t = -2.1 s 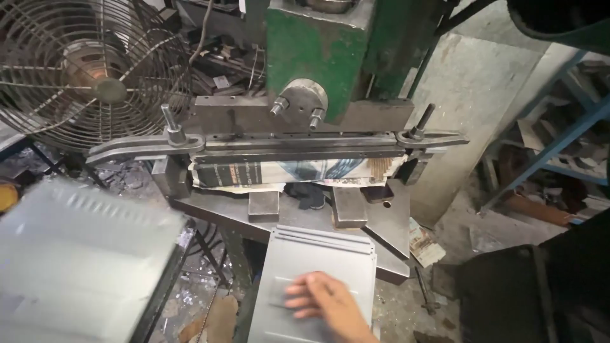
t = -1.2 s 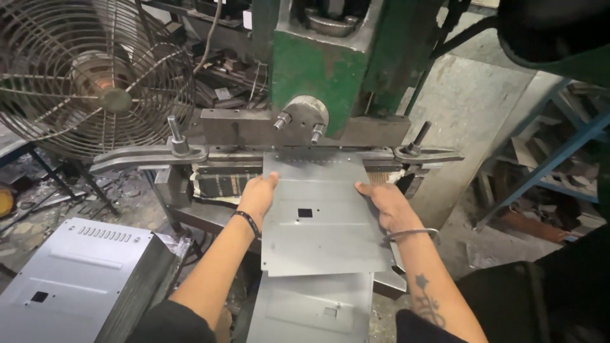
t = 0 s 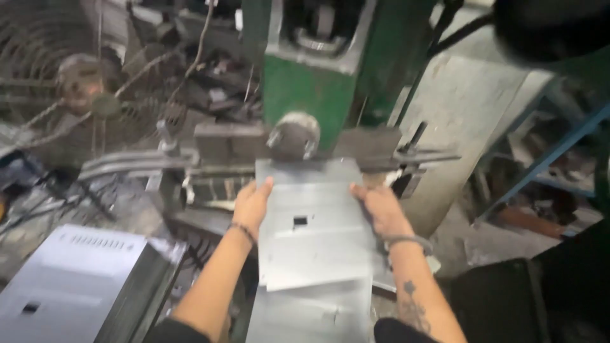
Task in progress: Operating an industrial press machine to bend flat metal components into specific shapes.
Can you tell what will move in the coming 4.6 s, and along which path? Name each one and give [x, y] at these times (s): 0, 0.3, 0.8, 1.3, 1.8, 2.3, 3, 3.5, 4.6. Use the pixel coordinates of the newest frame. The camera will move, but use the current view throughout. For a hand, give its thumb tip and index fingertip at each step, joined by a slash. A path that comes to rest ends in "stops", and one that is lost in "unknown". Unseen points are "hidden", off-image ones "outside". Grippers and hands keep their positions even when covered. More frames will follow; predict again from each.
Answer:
grey vented metal panel: [313, 219] [304, 230] [242, 274] [311, 223] [316, 217] [317, 216] [309, 264] [312, 316] [309, 317]
grey vented metal panel: [62, 293] [62, 293] [62, 293] [62, 293] [62, 293] [62, 293] [62, 293] [62, 293] [54, 309]
left hand: [269, 186]/[274, 188] [255, 192]/[261, 206] [335, 272]/[309, 253] [275, 210]/[244, 190] [275, 197]/[276, 194] [274, 194]/[274, 190] [262, 247]/[252, 228] [277, 281]/[272, 282] outside/[57, 342]
right hand: [349, 191]/[349, 193] [354, 205]/[345, 207] [329, 272]/[303, 267] [364, 247]/[353, 238] [366, 233]/[355, 227] [366, 231]/[354, 226] [378, 283]/[380, 281] [345, 301]/[356, 298] [359, 303]/[365, 300]

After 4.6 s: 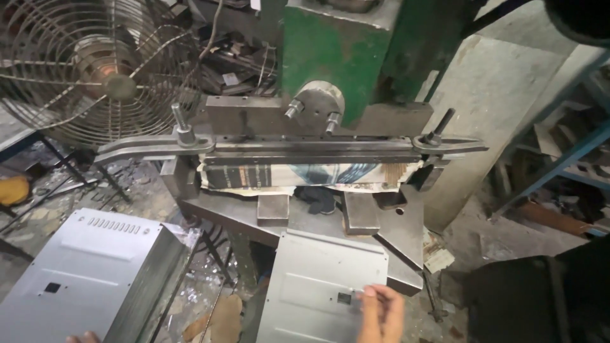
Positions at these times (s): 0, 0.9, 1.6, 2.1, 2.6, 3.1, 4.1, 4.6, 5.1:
grey vented metal panel: [78, 278] [105, 290] [217, 284] [331, 204] [338, 206] [337, 207] [264, 289] [332, 210] [333, 204]
left hand: [121, 314]/[81, 309] [171, 296]/[114, 290] [193, 296]/[161, 282] [288, 192]/[297, 188] [294, 189]/[302, 188] [293, 191]/[302, 190] [327, 293]/[314, 255] [289, 191]/[257, 181] [289, 182]/[292, 191]
right hand: [373, 291]/[380, 288] [332, 294]/[331, 291] [260, 279]/[252, 276] [379, 194]/[368, 199] [382, 194]/[375, 201] [377, 196]/[369, 203] [339, 301]/[328, 288] [381, 234]/[367, 231] [384, 216]/[371, 219]

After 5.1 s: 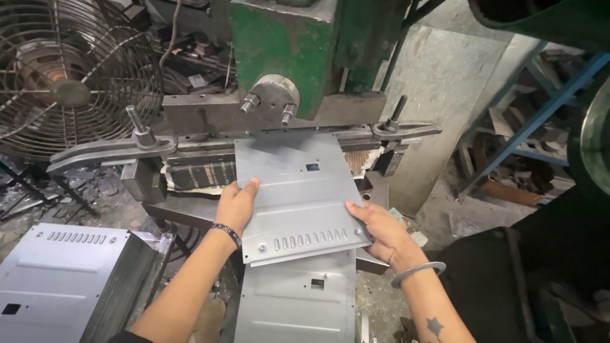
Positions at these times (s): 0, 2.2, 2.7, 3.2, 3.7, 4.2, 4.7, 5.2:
grey vented metal panel: [298, 196] [300, 301] stops
grey vented metal panel: [46, 291] hidden hidden [167, 292] [295, 204] [299, 202] [299, 200] [296, 205]
right hand: [350, 203]/[339, 207] [351, 259]/[341, 268] [313, 280]/[303, 286] [211, 307]/[211, 298] [344, 188]/[334, 190] [348, 182]/[341, 185] [346, 181]/[341, 184] [347, 191]/[344, 191]

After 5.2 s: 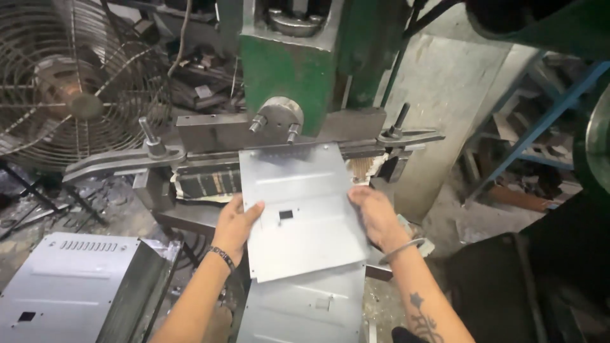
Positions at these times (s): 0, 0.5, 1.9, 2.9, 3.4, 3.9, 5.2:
grey vented metal panel: [300, 210] [237, 283] [305, 202] [303, 259] [301, 309] stops
grey vented metal panel: [57, 300] [57, 300] [57, 300] [57, 300] [70, 297] hidden [296, 207]
left hand: [259, 203]/[259, 197] [301, 232]/[279, 230] [257, 193]/[268, 199] [251, 248]/[246, 236] [81, 259]/[51, 263] unknown
right hand: [351, 196]/[348, 196] [347, 233]/[319, 241] [350, 196]/[339, 203] [372, 255]/[370, 258] [392, 268]/[385, 267] [325, 268]/[317, 270] [347, 186]/[344, 195]

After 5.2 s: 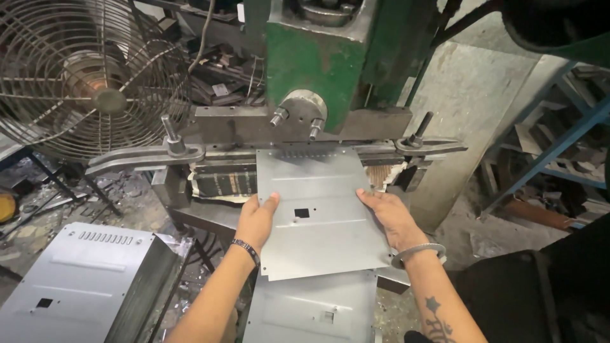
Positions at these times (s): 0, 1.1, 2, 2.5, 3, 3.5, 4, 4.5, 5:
grey vented metal panel: [317, 210] [313, 212] [302, 218] [251, 277] [316, 210] [317, 207] [315, 209] [313, 225] [318, 316]
left hand: [275, 195]/[281, 195] [273, 204]/[267, 202] [254, 195]/[259, 206] [324, 261]/[289, 241] [276, 198]/[262, 200] [273, 190]/[281, 198] [272, 192]/[280, 197] [270, 221]/[267, 211] [274, 290]/[264, 284]
right hand: [359, 191]/[355, 200] [357, 195]/[355, 200] [365, 234]/[353, 237] [310, 275]/[300, 264] [364, 213]/[353, 222] [362, 201]/[351, 210] [361, 203]/[350, 211] [363, 232]/[362, 234] [368, 312]/[380, 310]

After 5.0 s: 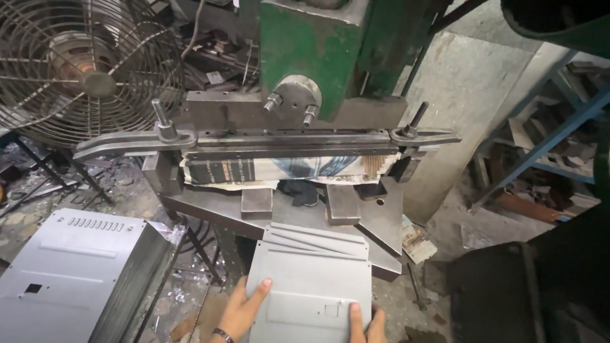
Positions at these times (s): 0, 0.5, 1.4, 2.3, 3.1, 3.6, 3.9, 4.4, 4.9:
grey vented metal panel: [310, 305] [301, 292] [301, 282] [300, 284] [290, 282] stops
grey vented metal panel: [62, 276] [62, 276] [62, 276] [62, 276] [46, 313] [138, 309] [218, 278] [293, 193] [300, 193]
left hand: [265, 280]/[256, 274] [259, 259]/[250, 259] [274, 233]/[263, 251] [273, 235]/[269, 250] [117, 312]/[57, 310] [180, 341]/[150, 315] [197, 292]/[171, 274] [265, 179]/[274, 185] [266, 179]/[275, 186]
right hand: [359, 300]/[371, 299] [352, 280]/[356, 280] [356, 266]/[347, 277] [353, 262]/[353, 276] [418, 294]/[408, 300] [185, 310]/[186, 302] [271, 264]/[271, 265] [346, 176]/[342, 185] [346, 177]/[342, 183]

